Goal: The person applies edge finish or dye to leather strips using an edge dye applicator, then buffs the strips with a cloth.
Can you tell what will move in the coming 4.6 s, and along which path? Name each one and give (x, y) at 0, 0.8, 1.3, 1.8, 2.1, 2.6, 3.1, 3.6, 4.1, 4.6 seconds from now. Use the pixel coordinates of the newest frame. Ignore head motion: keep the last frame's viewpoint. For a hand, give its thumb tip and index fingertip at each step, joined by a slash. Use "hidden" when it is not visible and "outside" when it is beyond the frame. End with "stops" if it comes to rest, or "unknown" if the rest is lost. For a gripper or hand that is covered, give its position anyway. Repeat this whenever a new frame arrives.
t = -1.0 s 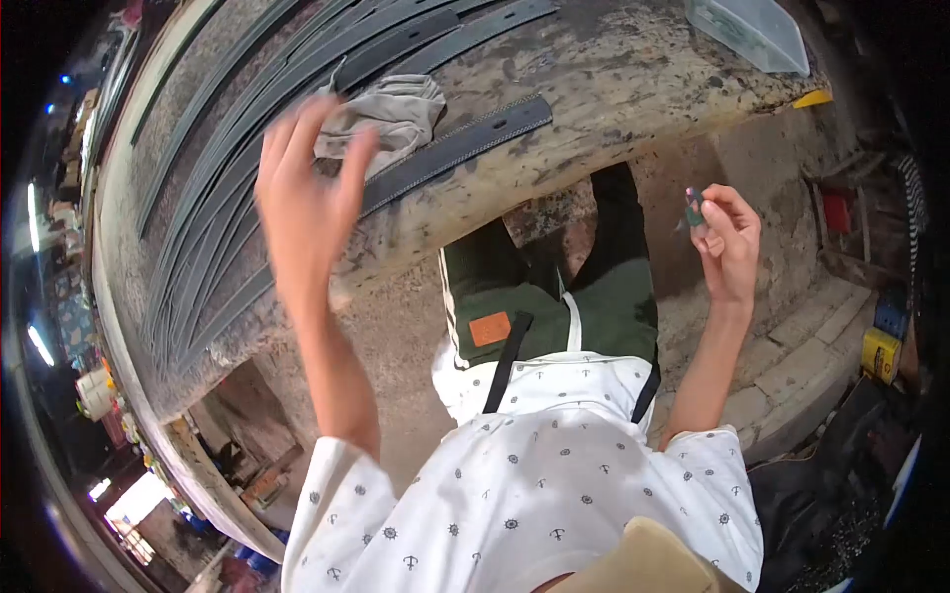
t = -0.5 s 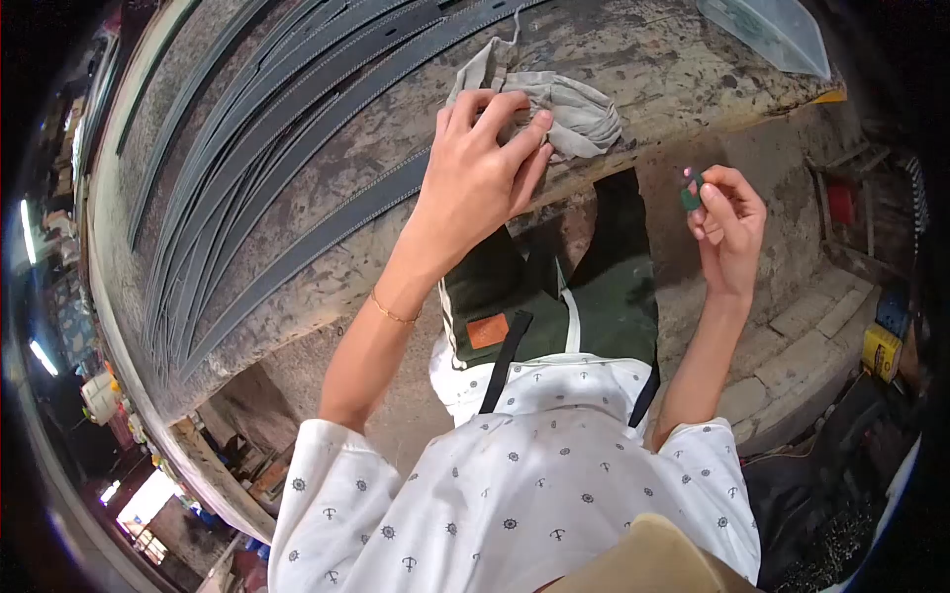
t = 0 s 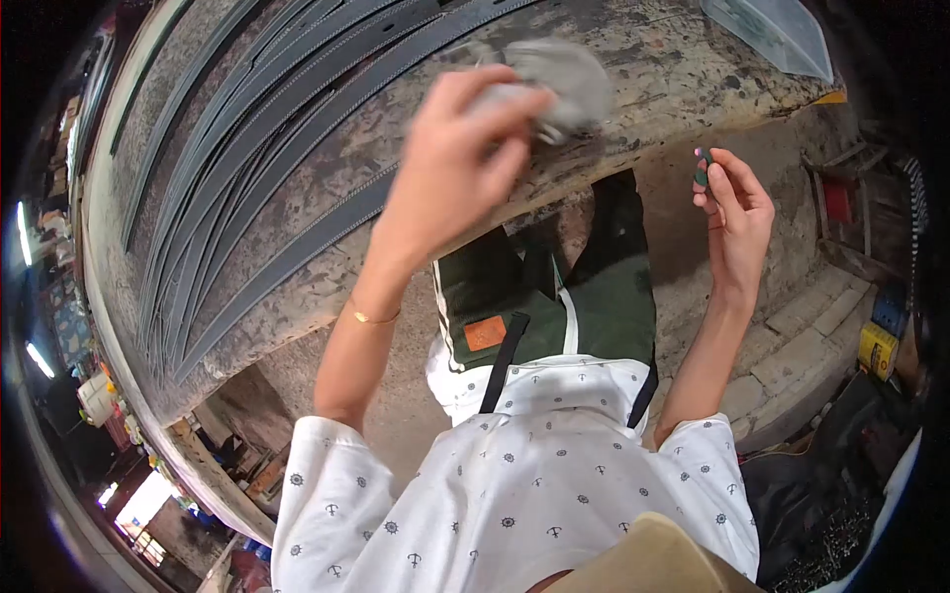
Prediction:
crumpled gray cloth: (549, 86) (459, 61) (461, 62) (464, 62) hidden hidden hidden hidden hidden (505, 74)
small green edge dye applicator: (702, 169) (560, 123) (560, 120) (562, 118) (561, 121) hidden hidden hidden hidden (680, 117)
left hand: (492, 110)/(507, 79) (453, 86)/(443, 73) stops
right hand: (714, 165)/(708, 147) (576, 118)/(572, 109) (575, 118)/(571, 108) (578, 116)/(572, 106) (576, 116)/(570, 109) (576, 117)/(570, 109) (629, 89)/(627, 72) (689, 128)/(685, 107) (681, 128)/(674, 116) (698, 134)/(695, 124)

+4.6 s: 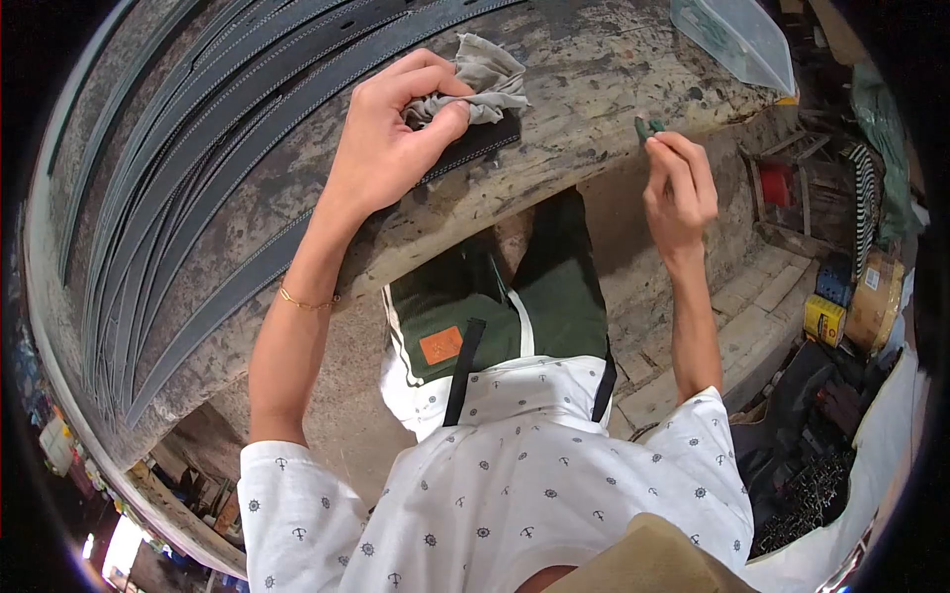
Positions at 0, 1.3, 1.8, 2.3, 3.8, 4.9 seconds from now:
crumpled gray cloth: (478, 82) (438, 64) (436, 65) (439, 66) (482, 75) (476, 64)
small green edge dye applicator: (647, 129) (535, 100) (523, 108) (522, 108) (595, 66) (596, 62)
left hand: (455, 109)/(453, 98) (427, 90)/(435, 65) (434, 92)/(434, 76) (437, 95)/(435, 77) (487, 113)/(481, 89) (463, 136)/(503, 110)
right hand: (664, 146)/(663, 137) (545, 93)/(543, 82) (535, 99)/(529, 90) (535, 97)/(529, 88) (615, 69)/(612, 53) (618, 69)/(617, 50)

